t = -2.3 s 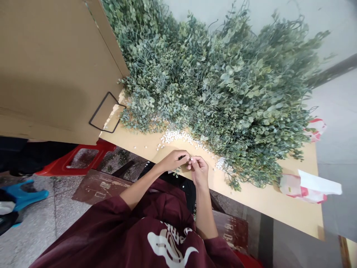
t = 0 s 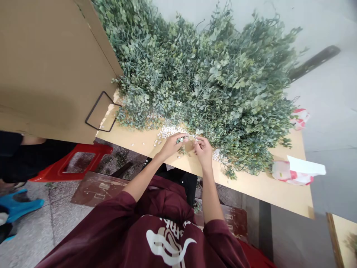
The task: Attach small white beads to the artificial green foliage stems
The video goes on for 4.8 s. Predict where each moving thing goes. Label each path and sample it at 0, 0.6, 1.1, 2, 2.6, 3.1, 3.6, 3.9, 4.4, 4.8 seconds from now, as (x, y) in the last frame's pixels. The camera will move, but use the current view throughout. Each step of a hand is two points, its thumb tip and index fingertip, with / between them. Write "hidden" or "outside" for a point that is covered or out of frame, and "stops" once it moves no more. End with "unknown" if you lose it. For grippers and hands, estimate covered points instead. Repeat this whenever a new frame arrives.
left hand: (188, 140)/(190, 137) (191, 144)/(191, 145) (192, 143)/(191, 145) (192, 143)/(191, 146) (185, 134)/(184, 132) (187, 146)/(190, 143) (187, 144)/(188, 143) (188, 142)/(185, 142) (190, 145)/(183, 148) (191, 145)/(184, 148)

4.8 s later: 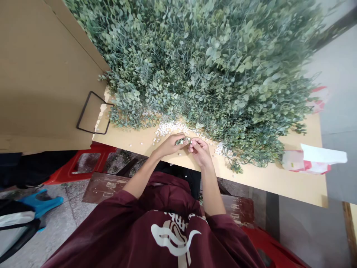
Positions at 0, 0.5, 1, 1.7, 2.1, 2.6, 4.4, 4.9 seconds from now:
small green foliage sprig: hidden hidden hidden hidden hidden (160, 105) (169, 139) (173, 140)
left hand: (190, 143)/(183, 146) (189, 140)/(184, 144) (190, 133)/(184, 137) (206, 160)/(215, 148) (175, 110)/(174, 108) (167, 100)/(167, 100) (169, 134)/(169, 129) (175, 135)/(173, 134)
right hand: (192, 142)/(191, 142) (191, 140)/(191, 139) (193, 133)/(189, 135) (252, 179)/(236, 171) (249, 195)/(235, 188) (226, 172)/(216, 169) (172, 244)/(171, 249) (177, 186)/(174, 202)

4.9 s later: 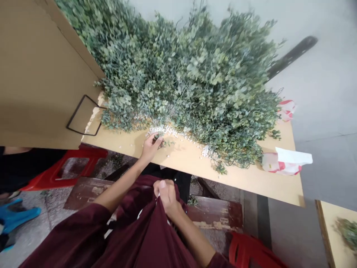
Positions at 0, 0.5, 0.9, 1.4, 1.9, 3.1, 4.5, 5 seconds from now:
small green foliage sprig: (161, 141) (161, 142) (162, 140) (166, 142) (172, 148) (172, 149) (173, 142) (172, 143)
left hand: (163, 137)/(162, 136) (161, 138)/(162, 134) (163, 139)/(163, 136) (166, 143)/(166, 134) (171, 144)/(173, 138) (170, 143)/(172, 143) (173, 137)/(175, 138) (173, 137)/(175, 139)
right hand: (161, 181)/(158, 199) (156, 190)/(153, 208) (180, 152)/(178, 149) (178, 142)/(180, 143) (179, 140)/(179, 141) (176, 142)/(176, 143) (177, 136)/(177, 138) (176, 136)/(177, 139)

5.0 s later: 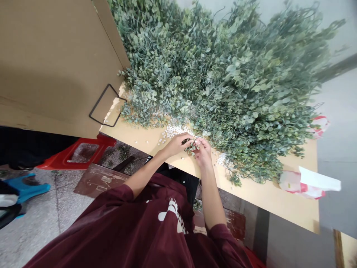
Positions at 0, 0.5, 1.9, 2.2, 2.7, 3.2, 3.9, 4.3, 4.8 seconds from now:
small green foliage sprig: (191, 146) (191, 146) (185, 138) (188, 142) (190, 147) stops
left hand: (193, 141)/(194, 143) (193, 142)/(194, 143) (191, 137)/(189, 134) (194, 142)/(193, 135) (195, 146)/(196, 145) (196, 149)/(198, 148) stops
right hand: (197, 140)/(196, 143) (195, 141)/(196, 144) (206, 147)/(206, 149) (195, 149)/(196, 148) (204, 146)/(203, 148) (202, 148)/(201, 147) stops

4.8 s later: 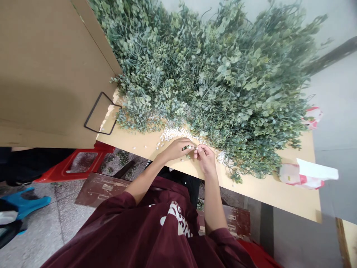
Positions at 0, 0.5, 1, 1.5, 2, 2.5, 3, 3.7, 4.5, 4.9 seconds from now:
left hand: (194, 149)/(195, 150) (193, 148)/(193, 151) (193, 149)/(194, 151) (193, 149)/(194, 150) (193, 147)/(194, 148) (193, 147)/(194, 148) (193, 147)/(193, 149) (194, 149)/(194, 150) (192, 153)/(191, 154) (188, 144)/(186, 143)
right hand: (198, 148)/(197, 149) (196, 148)/(195, 150) (197, 147)/(195, 150) (197, 147)/(195, 149) (197, 148)/(196, 148) (195, 149)/(195, 149) (195, 149)/(195, 149) (196, 149)/(194, 149) (195, 153)/(193, 152) (201, 158)/(199, 149)

